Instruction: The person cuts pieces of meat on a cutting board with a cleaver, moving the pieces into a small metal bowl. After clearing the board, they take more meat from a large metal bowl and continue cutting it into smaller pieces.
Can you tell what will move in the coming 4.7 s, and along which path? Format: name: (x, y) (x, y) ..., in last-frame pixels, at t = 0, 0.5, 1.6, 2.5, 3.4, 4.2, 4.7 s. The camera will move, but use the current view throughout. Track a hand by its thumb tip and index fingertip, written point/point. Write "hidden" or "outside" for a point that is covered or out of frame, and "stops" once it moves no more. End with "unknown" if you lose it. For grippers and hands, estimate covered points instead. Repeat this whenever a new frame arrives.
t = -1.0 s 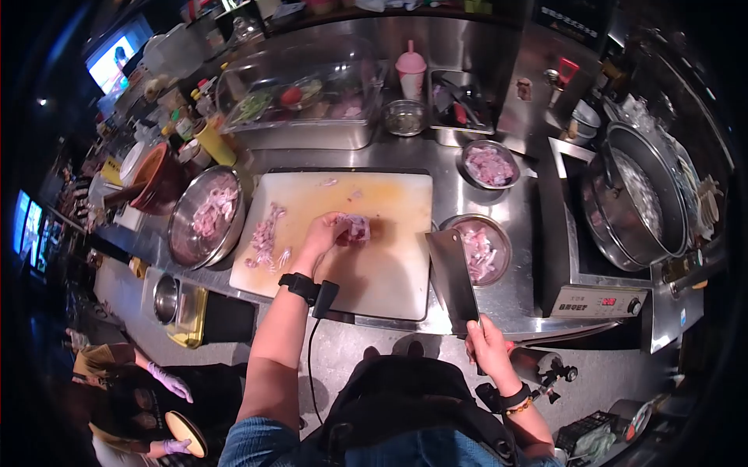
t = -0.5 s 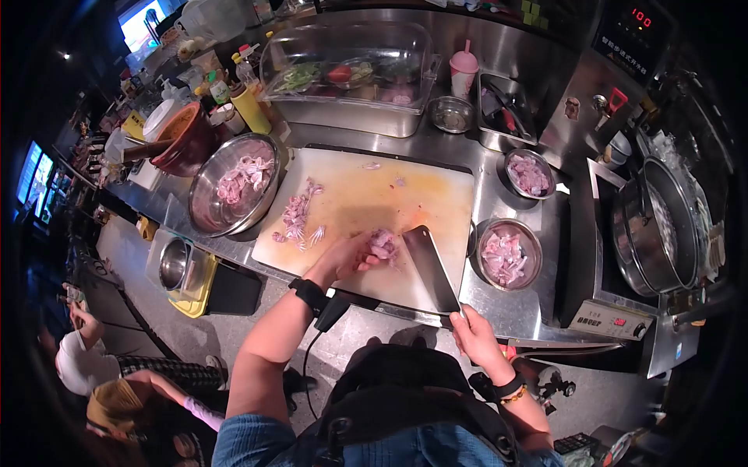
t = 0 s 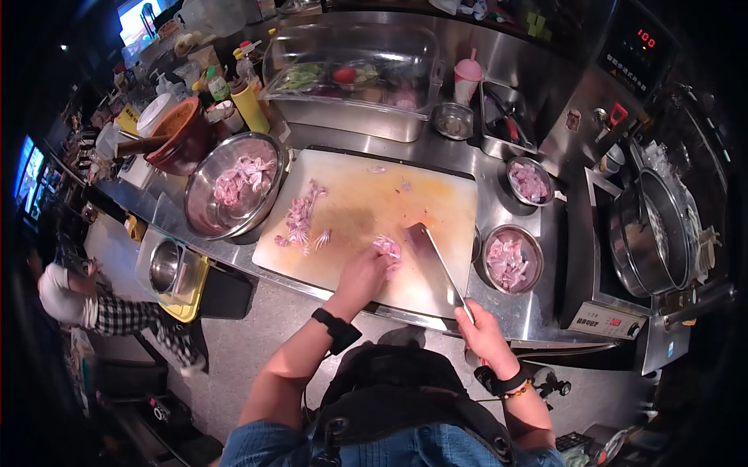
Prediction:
steel cleaver: (437, 270) (414, 247) (412, 257) (369, 216) (424, 252) (358, 250) (406, 282)
piece of raw pink meat: (387, 250) (373, 257) (362, 251) (373, 251) (384, 243) stops
left hand: (392, 269)/(390, 261) (362, 275)/(364, 269) (348, 255)/(351, 251) (367, 277)/(367, 271) (368, 268)/(364, 266) (375, 283)/(367, 269) (337, 241)/(338, 230)
right hand: (454, 311)/(457, 311) (436, 279)/(441, 281) (433, 293)/(439, 293) (405, 262)/(410, 255) (442, 289)/(444, 300) (382, 284)/(388, 268) (426, 320)/(433, 310)

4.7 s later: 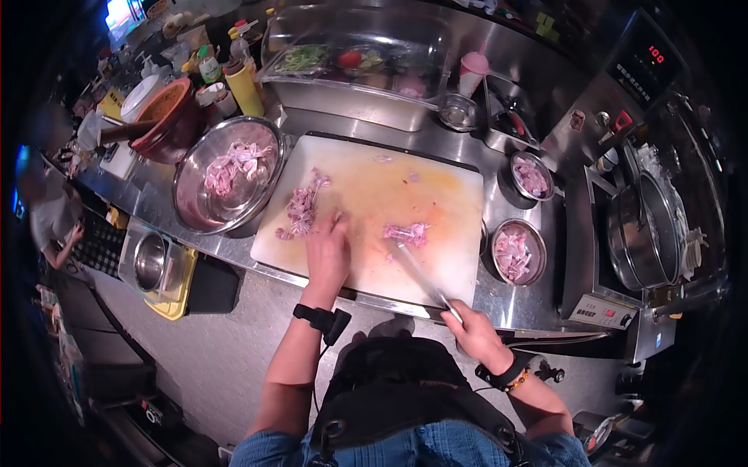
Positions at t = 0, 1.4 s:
steel cleaver: (422, 277) (392, 199)
piece of raw pink meat: (406, 233) (390, 259)
left hand: (349, 235)/(350, 223) (377, 278)/(372, 269)
right hand: (445, 315)/(449, 304) (421, 263)/(419, 252)

